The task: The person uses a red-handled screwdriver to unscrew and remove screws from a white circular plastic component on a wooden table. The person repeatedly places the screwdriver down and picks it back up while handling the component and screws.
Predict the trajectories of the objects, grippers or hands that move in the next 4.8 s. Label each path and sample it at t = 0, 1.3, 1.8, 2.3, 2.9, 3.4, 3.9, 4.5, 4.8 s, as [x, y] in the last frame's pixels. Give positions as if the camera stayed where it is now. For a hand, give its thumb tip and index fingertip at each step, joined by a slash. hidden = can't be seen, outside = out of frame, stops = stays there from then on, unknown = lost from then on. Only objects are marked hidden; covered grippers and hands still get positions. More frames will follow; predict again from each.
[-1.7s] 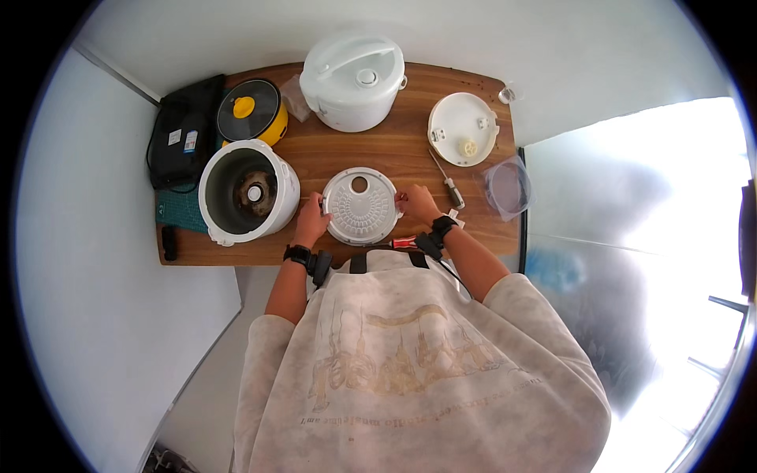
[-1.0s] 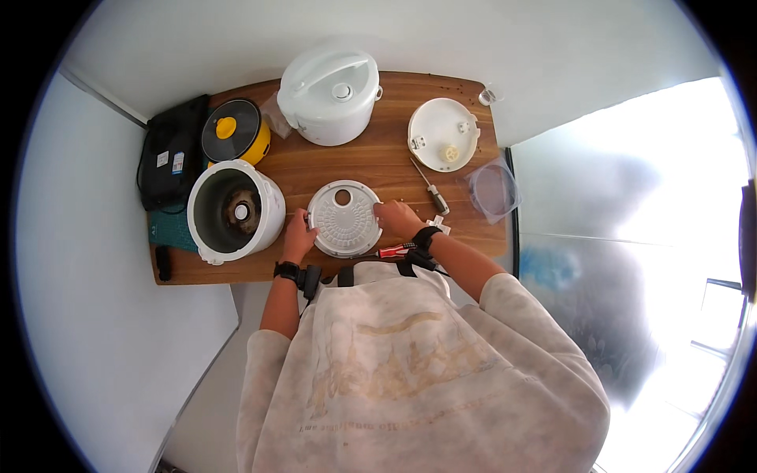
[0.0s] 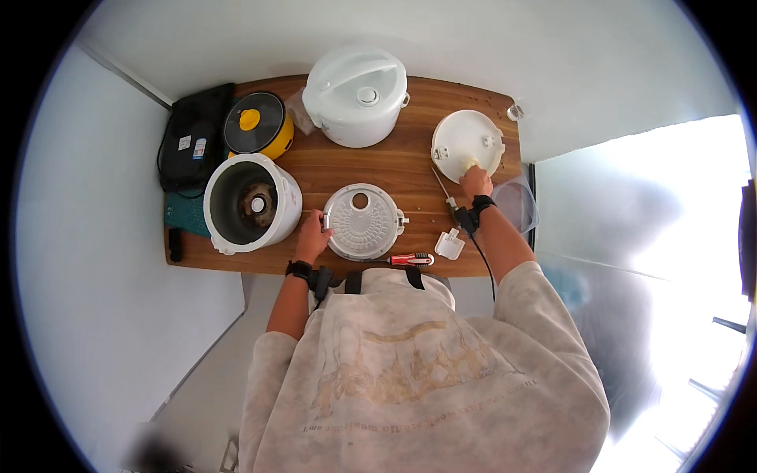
right hand: [463, 178]/[467, 177] [386, 189]/[386, 187] [384, 191]/[383, 188] [384, 192]/[387, 191] [394, 192]/[395, 185] [463, 175]/[471, 176] [457, 177]/[469, 180] [464, 184]/[464, 186] [414, 219]/[415, 222]

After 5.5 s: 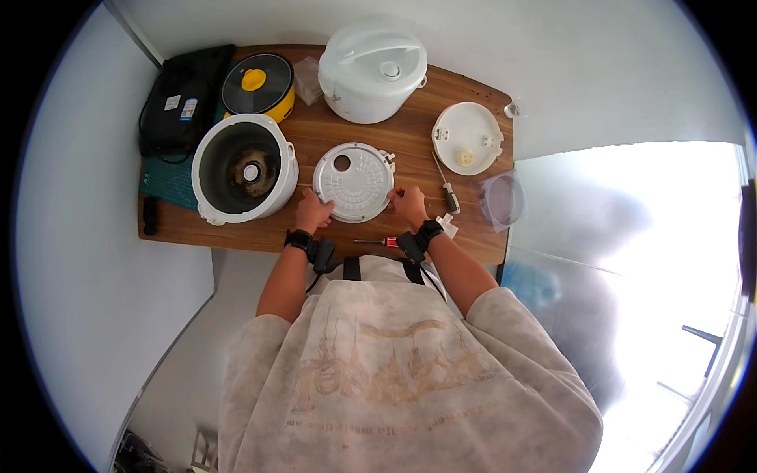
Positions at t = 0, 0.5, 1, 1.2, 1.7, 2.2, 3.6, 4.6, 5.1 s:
white circular inner lid with metal plate and hole: [354, 182] [354, 181] [353, 182] [353, 181] [353, 183] [345, 191] [359, 202] stops
red-handled screwdriver: [388, 242] [388, 242] [388, 242] [388, 242] [388, 242] [388, 242] [435, 222] [462, 205] [464, 202]
left hand: [333, 203]/[315, 198] [334, 204]/[318, 197] [334, 204]/[318, 197] [334, 204]/[318, 197] [333, 204]/[316, 198] [325, 217]/[315, 222] [376, 206]/[369, 201] [383, 210]/[379, 216] [367, 194]/[367, 195]
right hand: [391, 196]/[389, 198] [391, 191]/[392, 194] [394, 190]/[396, 192] [390, 193]/[396, 192] [390, 191]/[393, 195] [384, 195]/[383, 200] [442, 228]/[444, 216] [467, 211]/[475, 201] [469, 209]/[476, 200]

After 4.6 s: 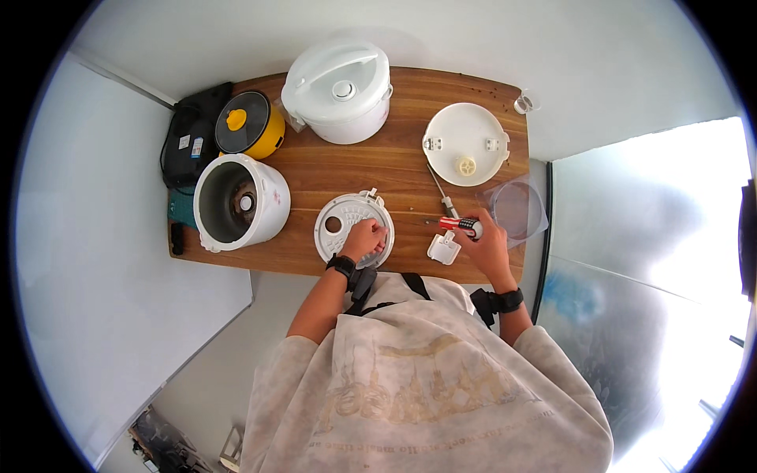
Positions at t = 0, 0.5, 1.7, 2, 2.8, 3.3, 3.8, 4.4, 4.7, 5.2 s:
red-handled screwdriver: [453, 223] [456, 220] [408, 217] [394, 219] [386, 212] [381, 208] [381, 218] [386, 218] [384, 218] [379, 220]
left hand: [384, 229]/[381, 236] [365, 215]/[366, 215] [378, 220]/[382, 216] [378, 221]/[384, 217] [381, 230]/[383, 221] [378, 231]/[385, 218] [381, 231]/[394, 216] [357, 223]/[366, 199] [347, 237]/[355, 206] [343, 240]/[353, 204]
right hand: [459, 230]/[468, 218] [463, 227]/[472, 216] [413, 226]/[420, 210] [395, 226]/[404, 210] [388, 221]/[384, 201] [382, 210]/[384, 188] [379, 219]/[381, 189] [393, 226]/[407, 199] [389, 218]/[403, 197] [379, 219]/[386, 192]

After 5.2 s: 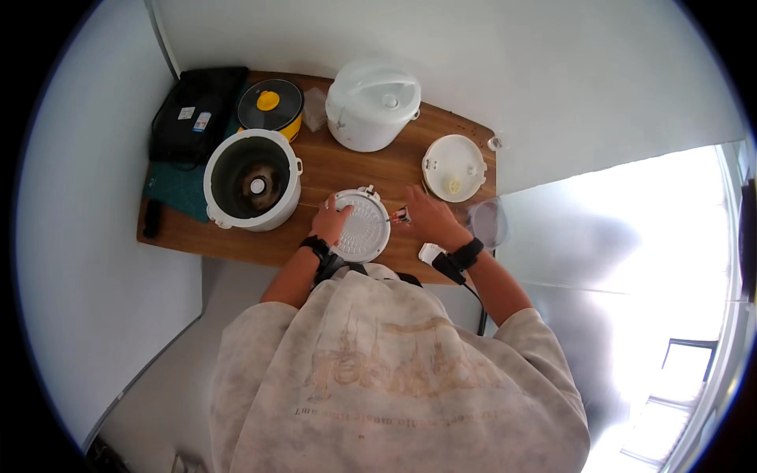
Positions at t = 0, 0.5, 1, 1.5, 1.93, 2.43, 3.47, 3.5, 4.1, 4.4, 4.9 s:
white circular inner lid with metal plate and hole: [354, 226] [356, 227] [356, 225] [357, 227] [357, 226] [357, 224] [361, 211] stops
red-handled screwdriver: [399, 216] [402, 212] [401, 213] [404, 214] [402, 215] [401, 215] [403, 196] [402, 197] [409, 191] [413, 193] [406, 195]
left hand: [334, 243]/[349, 209] [335, 242]/[349, 209] [334, 245]/[349, 210] [336, 243]/[351, 209] [336, 244]/[351, 210] [337, 243]/[351, 209] [342, 229]/[352, 193] [342, 228]/[352, 193] [342, 229]/[353, 193] [352, 212]/[350, 191] [344, 230]/[353, 194]
right hand: [397, 216]/[406, 194] [405, 220]/[414, 197] [403, 213]/[413, 196] [404, 214]/[418, 195] [402, 218]/[410, 193] [402, 220]/[413, 204] [402, 196]/[413, 183] [402, 196]/[413, 183] [411, 192]/[422, 179] [416, 196]/[427, 176] [412, 188]/[423, 175]

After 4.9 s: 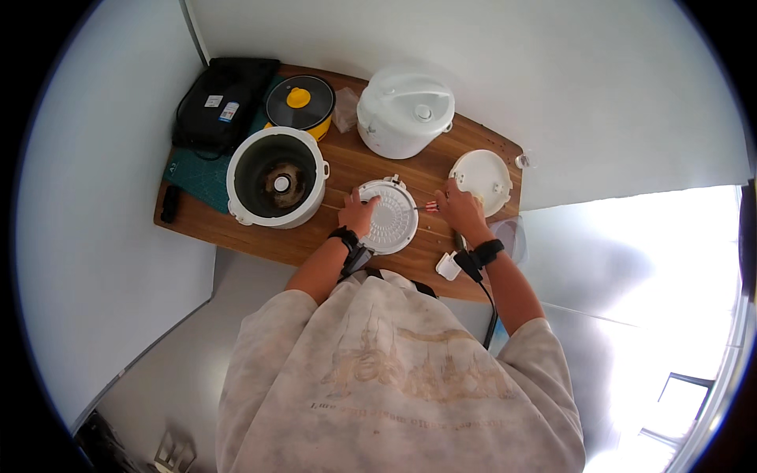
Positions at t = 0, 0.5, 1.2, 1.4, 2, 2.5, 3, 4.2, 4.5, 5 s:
left hand: [365, 233]/[378, 198] [366, 231]/[378, 197] [365, 234]/[378, 199] [365, 234]/[377, 199] [365, 235]/[377, 199] [366, 234]/[378, 199] [365, 235]/[377, 199] [362, 218]/[376, 197] [361, 210]/[376, 199] [361, 210]/[376, 199]

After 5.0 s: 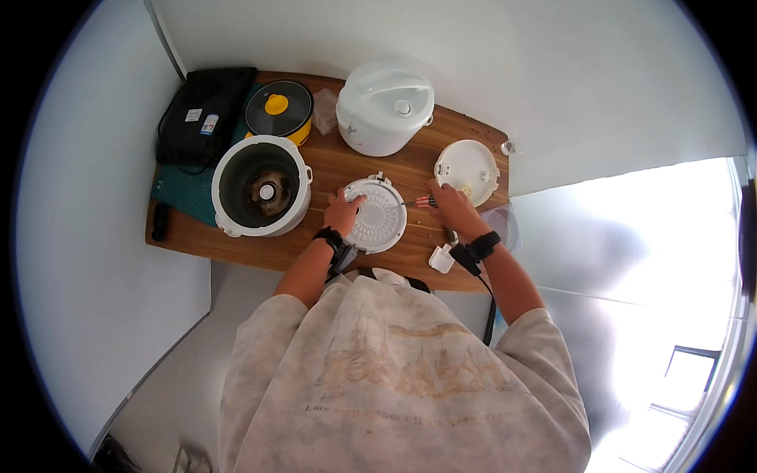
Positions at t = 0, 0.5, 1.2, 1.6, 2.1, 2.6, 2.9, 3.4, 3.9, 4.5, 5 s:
red-handled screwdriver: [422, 202] [423, 204] [439, 227] [443, 235] [449, 243] [450, 244] [450, 246] [444, 240] [430, 225] [419, 225] [420, 226]
left hand: [348, 211]/[362, 198] [341, 211]/[349, 187] [341, 209]/[344, 189] [391, 202]/[396, 200] [395, 201]/[392, 205] [395, 200]/[393, 203] [396, 201]/[394, 202] [389, 202]/[394, 200] [384, 216]/[391, 215] [379, 222]/[391, 222] [379, 223]/[391, 224]
right hand: [426, 206]/[436, 193] [431, 198]/[440, 196] [452, 225]/[453, 229] [456, 237]/[460, 237] [460, 244]/[463, 245] [462, 245]/[464, 246] [460, 248]/[463, 248] [454, 241]/[459, 241] [436, 228]/[442, 225] [425, 227]/[429, 223] [424, 228]/[431, 224]

